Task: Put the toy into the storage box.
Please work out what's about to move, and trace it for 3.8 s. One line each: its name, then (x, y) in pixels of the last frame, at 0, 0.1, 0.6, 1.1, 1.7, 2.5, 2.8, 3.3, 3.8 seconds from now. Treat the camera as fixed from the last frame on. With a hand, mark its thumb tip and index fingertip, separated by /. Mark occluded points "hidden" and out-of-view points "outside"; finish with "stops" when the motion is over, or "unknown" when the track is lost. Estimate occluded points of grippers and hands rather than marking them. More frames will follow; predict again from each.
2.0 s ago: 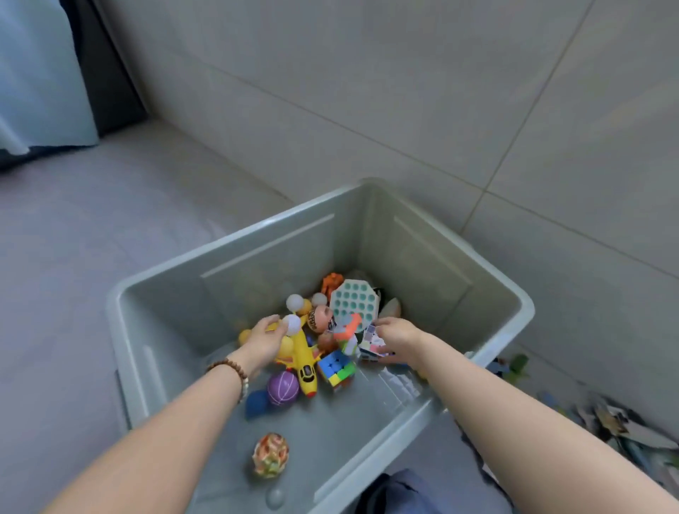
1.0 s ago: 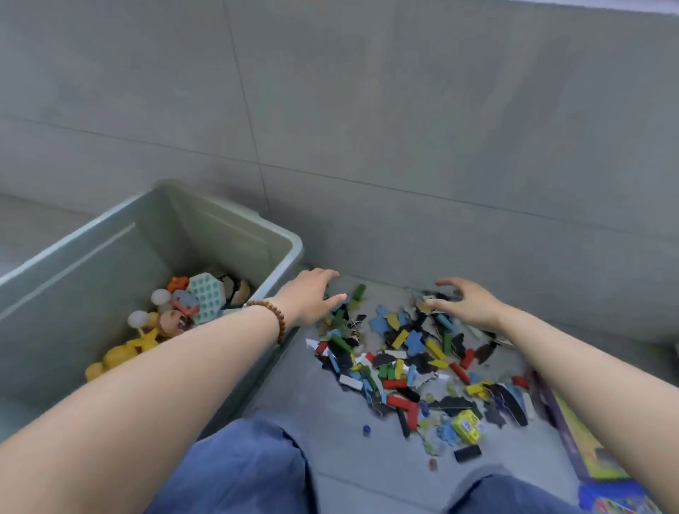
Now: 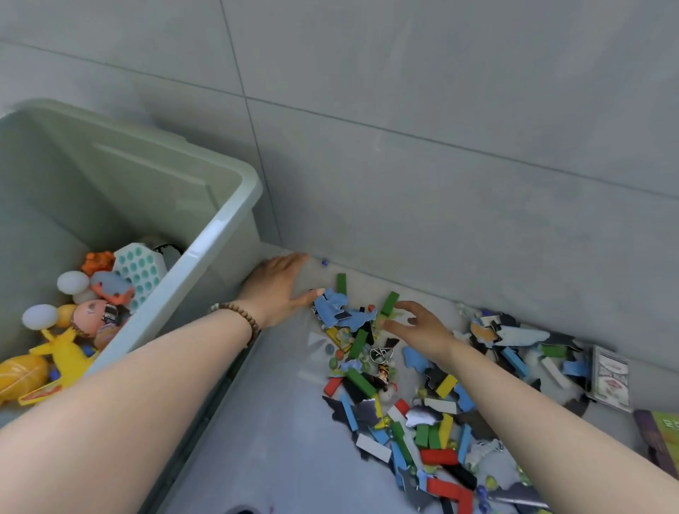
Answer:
bunch of blue puzzle pieces: (337, 312) (337, 312) (349, 320) (354, 328) (398, 273) outside outside hidden hidden
left hand: (322, 286)/(306, 248) (327, 287)/(306, 261) (339, 316)/(331, 302) (351, 322)/(340, 310) (399, 256)/(392, 247) outside outside (286, 259)/(282, 220) (268, 385)/(264, 357)
right hand: (378, 316)/(391, 301) (378, 312)/(393, 298) (363, 308)/(378, 307) (362, 326)/(372, 316) (409, 267)/(409, 259) outside/(42, 280) (57, 277)/(91, 237) (407, 329)/(424, 266) (382, 366)/(390, 334)

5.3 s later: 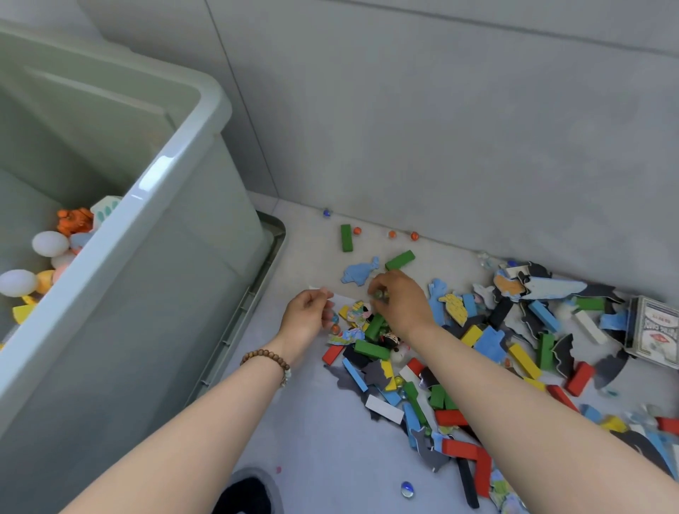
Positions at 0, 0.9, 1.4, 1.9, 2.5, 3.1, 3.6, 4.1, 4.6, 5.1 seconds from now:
handful of glass marbles: hidden hidden (306, 328) (295, 330) (281, 332) (310, 320) (333, 313) (329, 321) (349, 329) (351, 339)
left hand: (325, 288)/(333, 296) (306, 293)/(316, 315) (305, 294)/(323, 308) (290, 298)/(293, 322) (275, 298)/(290, 318) (311, 285)/(318, 306) (327, 280)/(351, 293) (326, 291)/(336, 312) (348, 293)/(362, 318) (356, 300)/(366, 327)
right hand: (376, 296)/(371, 289) (384, 289)/(386, 278) (361, 296)/(357, 292) (323, 329)/(321, 315) (332, 326)/(324, 318) (367, 275)/(366, 266) (346, 290)/(348, 277) (416, 329)/(414, 321) (421, 362)/(414, 351) (429, 371)/(425, 364)

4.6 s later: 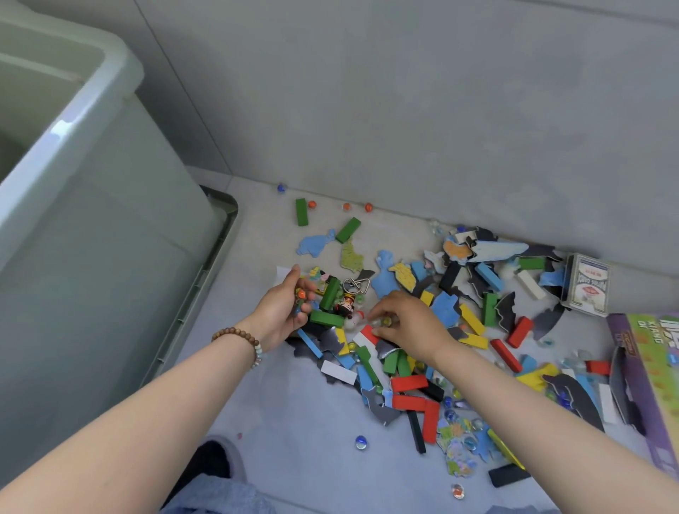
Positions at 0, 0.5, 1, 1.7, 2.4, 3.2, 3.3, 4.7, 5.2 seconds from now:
handful of glass marbles: (300, 299) (303, 308) (311, 314) (294, 315) (295, 317) (298, 314) (298, 314) (276, 251) outside
small white and red toy: (354, 320) (354, 320) (354, 320) (358, 322) (357, 329) (399, 284) (408, 280) (397, 232) outside
left hand: (299, 264)/(312, 287) (306, 270)/(316, 296) (314, 278)/(326, 301) (296, 278)/(308, 300) (297, 281)/(310, 302) (298, 281)/(312, 300) (298, 280)/(312, 300) (275, 205)/(290, 240) outside
right hand: (372, 327)/(367, 317) (381, 334)/(377, 328) (392, 305)/(391, 296) (344, 326)/(362, 311) (347, 332)/(365, 323) (397, 267)/(389, 286) (406, 260)/(392, 273) (387, 192)/(379, 202) outside

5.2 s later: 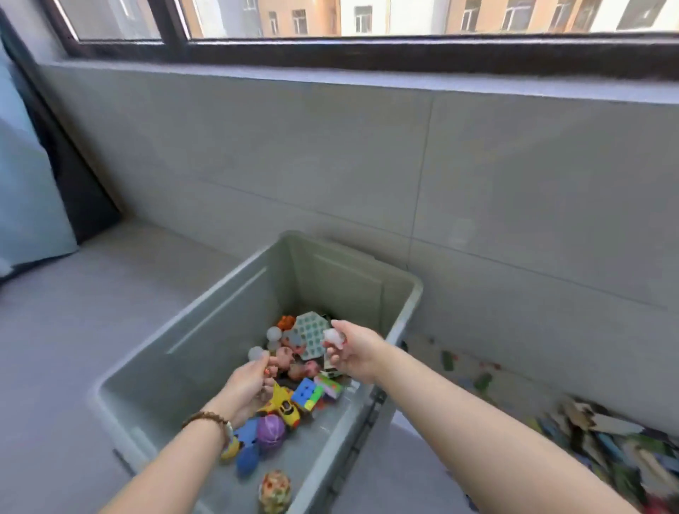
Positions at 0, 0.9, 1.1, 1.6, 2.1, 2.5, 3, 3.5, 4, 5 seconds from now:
bunch of small picture cutouts: hidden hidden hidden (470, 431) (459, 432) (461, 432) (450, 423) (450, 425) (445, 421) (400, 409)
left hand: (270, 355)/(279, 363) (329, 322)/(318, 305) (431, 328)/(419, 306) (465, 428)/(445, 407) (461, 438)/(451, 429) (458, 436)/(452, 431) (452, 414)/(452, 414) (450, 401)/(458, 417) (445, 403)/(449, 418) (418, 406)/(400, 397)
right hand: (331, 325)/(328, 336) (434, 335)/(429, 303) (546, 373)/(540, 338) (520, 447)/(525, 431) (503, 449)/(501, 443) (521, 439)/(522, 436) (483, 428)/(495, 448) (493, 419)/(494, 417) (474, 434)/(483, 434) (480, 431)/(482, 423)

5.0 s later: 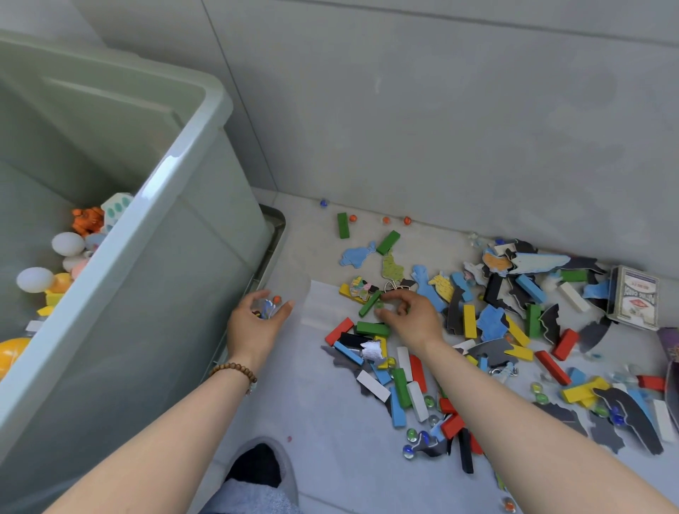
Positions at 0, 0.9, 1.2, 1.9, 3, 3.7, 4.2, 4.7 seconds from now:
bunch of small picture cutouts: (265, 307) (281, 303) (326, 277) (340, 351) (448, 363) (429, 316) outside outside
handful of small green and yellow pieces: (395, 308) (411, 302) (405, 322) (392, 365) hidden (565, 379) (7, 235) hidden
left hand: (291, 299)/(270, 291) (295, 294)/(295, 312) (332, 267)/(340, 271) (352, 314)/(363, 331) (472, 354)/(462, 363) (458, 307)/(443, 336) outside outside
right hand: (377, 307)/(380, 297) (410, 279)/(408, 298) (405, 310)/(400, 315) (389, 368)/(394, 365) (506, 405)/(513, 398) (544, 338)/(547, 359) outside (40, 264)/(27, 264)

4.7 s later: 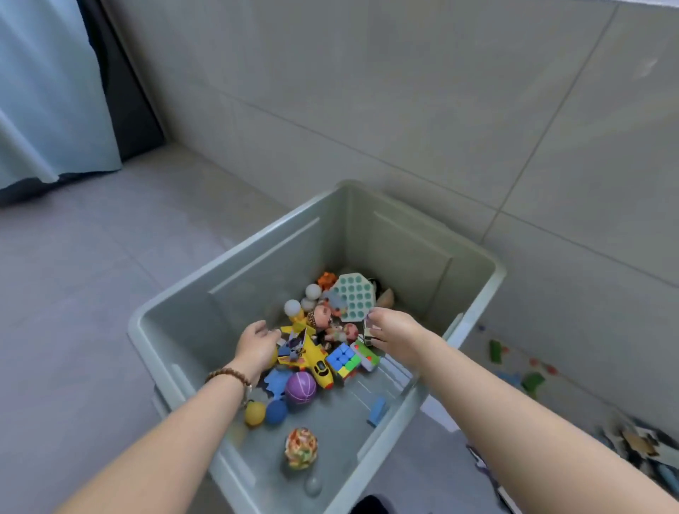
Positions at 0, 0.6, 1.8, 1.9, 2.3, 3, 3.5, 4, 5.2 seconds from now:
bunch of green, black, blue and yellow blocks: (506, 459) (506, 459) (497, 458) (498, 459) (499, 457) (523, 344) (357, 340) hidden hidden
left hand: (279, 333)/(264, 325) (497, 305)/(481, 275) (492, 459)/(482, 440) (491, 455)/(484, 440) (503, 451)/(494, 439) (533, 335)/(535, 335) (323, 305)/(301, 303) (533, 319)/(516, 293) (564, 448)/(543, 423)
right hand: (369, 320)/(359, 316) (657, 378)/(648, 357) (506, 471)/(510, 448) (507, 474)/(512, 451) (515, 467)/(512, 452) (547, 349)/(535, 343) (442, 297)/(438, 287) (611, 380)/(602, 364) (618, 490)/(630, 470)

